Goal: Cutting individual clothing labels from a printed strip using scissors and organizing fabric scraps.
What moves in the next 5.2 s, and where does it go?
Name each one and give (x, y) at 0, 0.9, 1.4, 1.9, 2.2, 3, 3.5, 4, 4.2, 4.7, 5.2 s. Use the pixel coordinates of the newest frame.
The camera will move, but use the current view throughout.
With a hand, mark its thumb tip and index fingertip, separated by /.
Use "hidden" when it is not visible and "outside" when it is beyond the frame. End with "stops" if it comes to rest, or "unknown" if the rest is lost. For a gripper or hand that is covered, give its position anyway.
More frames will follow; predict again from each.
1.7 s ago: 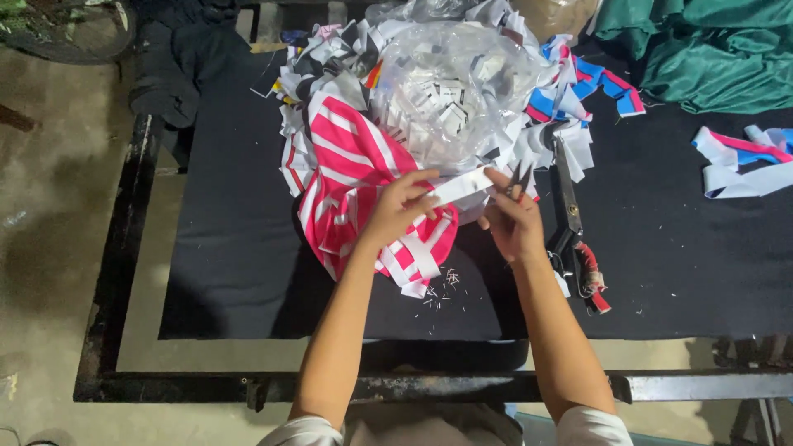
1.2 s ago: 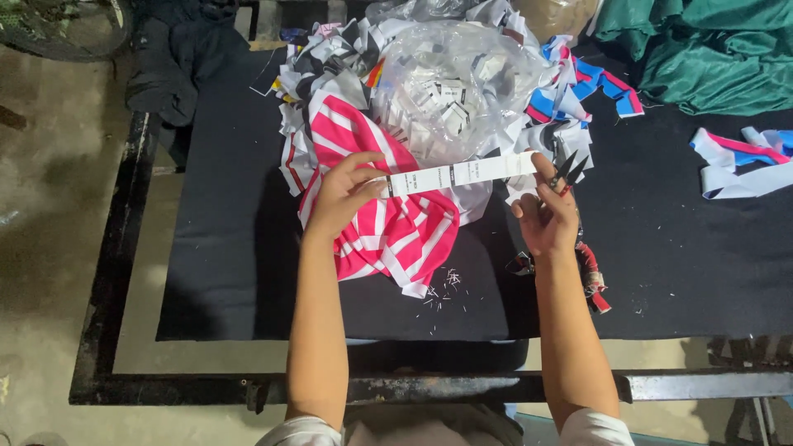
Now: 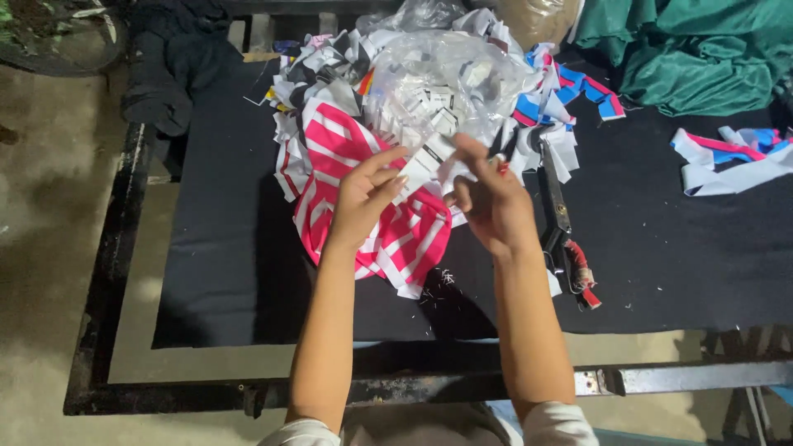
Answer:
small thread snips: (502, 155) (529, 173) (538, 160) (528, 156) (500, 161) (501, 185) (519, 192) (519, 185) (515, 177) (534, 212) (526, 216)
white printed label strip: (424, 161) (459, 180) (450, 201) (445, 202) (435, 199) (428, 206) (443, 207) (463, 211) (459, 206) (447, 244) (434, 237)
left hand: (405, 177)/(406, 145) (452, 200)/(446, 150) (447, 206)/(461, 189) (449, 195)/(460, 173) (440, 184)/(449, 160) (430, 191)/(440, 167) (445, 194)/(455, 172) (463, 199)/(479, 177) (457, 199)/(472, 175) (449, 228)/(458, 204) (434, 231)/(444, 206)
right hand: (479, 159)/(458, 138) (507, 175)/(471, 155) (511, 174)/(477, 150) (500, 172)/(488, 156) (484, 174)/(483, 172) (524, 167)/(508, 215) (547, 176)/(527, 224) (551, 167)/(524, 208) (549, 161)/(518, 199) (564, 201)/(533, 227) (560, 206)/(531, 239)

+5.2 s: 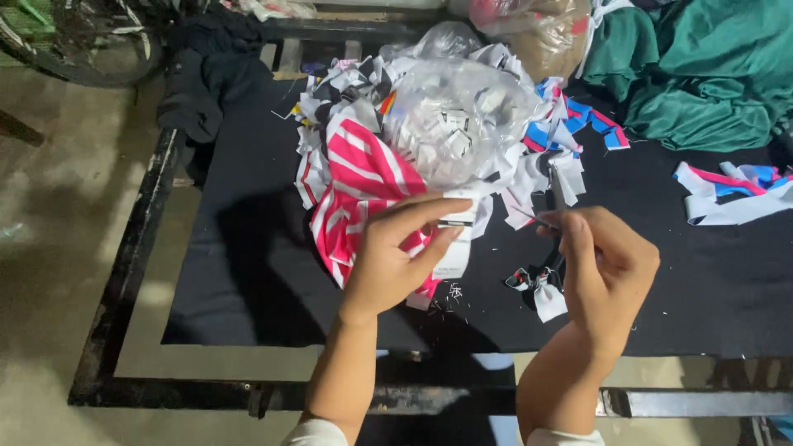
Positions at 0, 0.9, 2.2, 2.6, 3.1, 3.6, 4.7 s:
small thread snips: (543, 221) (528, 226) (519, 185) (507, 191) (494, 204) (482, 206) (480, 204)
white printed label strip: (456, 235) (458, 242) (452, 203) (451, 196) (458, 213) stops
left hand: (456, 230)/(466, 206) (457, 241)/(471, 214) (450, 196)/(462, 168) (448, 197)/(458, 166) (463, 208)/(475, 172) stops
right hand: (575, 210)/(546, 244) (554, 212)/(531, 225) (531, 185)/(511, 176) (523, 183)/(515, 205) (503, 192)/(507, 226) (491, 194)/(497, 229) (488, 195)/(495, 221)

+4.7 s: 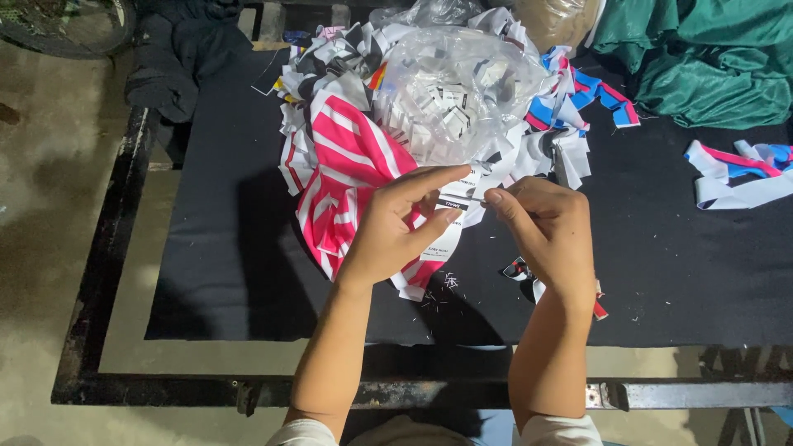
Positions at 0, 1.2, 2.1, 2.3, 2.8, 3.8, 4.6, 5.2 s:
small thread snips: (473, 199) (478, 198) (476, 198) (473, 198) (471, 199) (506, 198) (601, 193) (515, 257)
white printed label strip: (450, 213) (443, 214) (447, 214) (449, 215) (449, 215) (451, 200) (462, 187) (436, 164)
cut white clothing label: hidden hidden hidden hidden hidden hidden (499, 201) (452, 226)
left hand: (457, 213)/(471, 168) (452, 210)/(463, 168) (453, 213)/(466, 170) (456, 214)/(467, 170) (456, 215)/(470, 171) (459, 216)/(456, 160) (463, 223)/(466, 170) (434, 194)/(424, 148)
right hand: (482, 189)/(490, 217) (489, 191)/(495, 214) (482, 189)/(490, 203) (479, 188)/(487, 202) (477, 188)/(481, 201) (477, 204)/(473, 193) (535, 189)/(526, 183) (461, 263)/(462, 259)

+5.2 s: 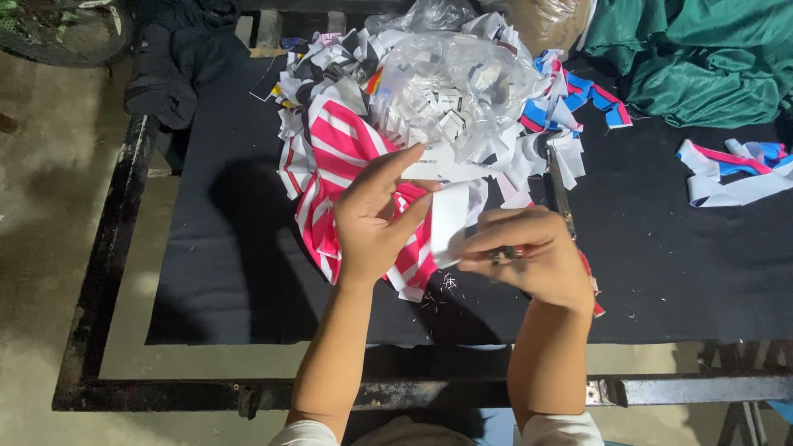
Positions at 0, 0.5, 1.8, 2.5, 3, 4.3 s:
small thread snips: (511, 254) (508, 248) (546, 93) (618, 190) (563, 189) (512, 170)
white printed label strip: (431, 165) (433, 168) (439, 232) (490, 212) (471, 201) (441, 204)
left hand: (430, 194)/(419, 149) (422, 193)/(416, 161) (441, 249)/(447, 231) (448, 248)/(464, 207) (458, 221)/(453, 154) (442, 197)/(451, 161)
right hand: (457, 261)/(459, 258) (466, 245)/(460, 243) (522, 85)/(535, 108) (588, 188)/(539, 156) (523, 192)/(484, 171) (498, 184)/(501, 187)

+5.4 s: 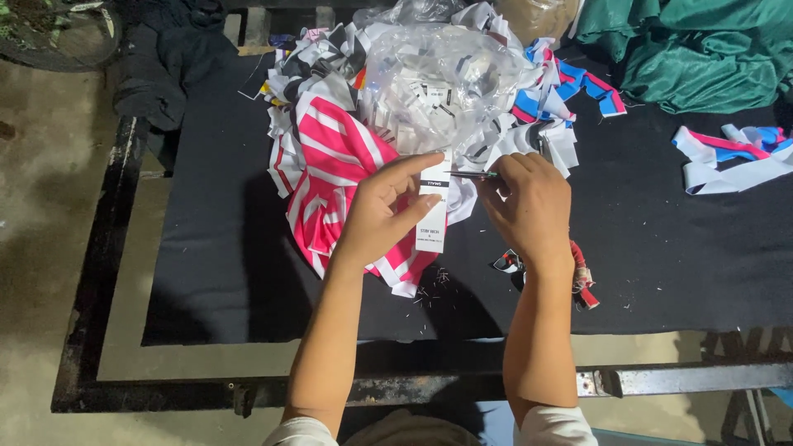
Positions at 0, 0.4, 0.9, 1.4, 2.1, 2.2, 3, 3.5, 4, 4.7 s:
right hand: (483, 178)/(488, 183) (477, 179)/(484, 185) (476, 179)/(481, 185) stops

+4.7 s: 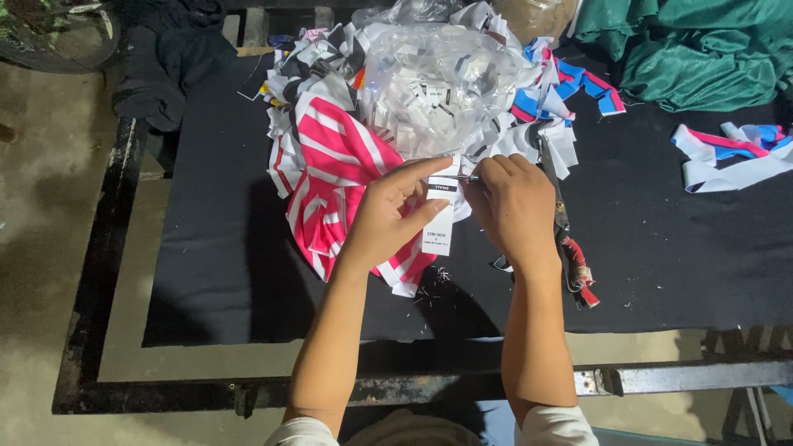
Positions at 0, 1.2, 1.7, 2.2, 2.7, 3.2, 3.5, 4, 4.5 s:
small thread snips: (466, 177) (510, 195) (513, 235) (488, 55) (506, 65) (507, 161) (533, 147) (558, 135) (539, 137)
white printed label strip: (440, 206) (450, 183) (443, 171) (454, 212) (439, 228) (467, 205) (475, 211) (459, 170) (461, 181)
cut white clothing label: hidden hidden (441, 221) (447, 90) (436, 96) (426, 103) stops
left hand: (445, 204)/(452, 163) (450, 210)/(456, 156) (430, 196)/(450, 181) (444, 267)/(434, 274) (448, 271)/(444, 252) (460, 244)/(464, 243) (453, 254)/(456, 253) (440, 213)/(430, 174) (453, 195)/(438, 144)
right hand: (470, 178)/(474, 182) (461, 194)/(466, 186) (462, 246)/(455, 235) (469, 64)/(490, 76) (509, 87)/(494, 61) (485, 172)/(476, 162) (503, 159)/(491, 161) (523, 136)/(496, 132) (505, 139)/(476, 136)

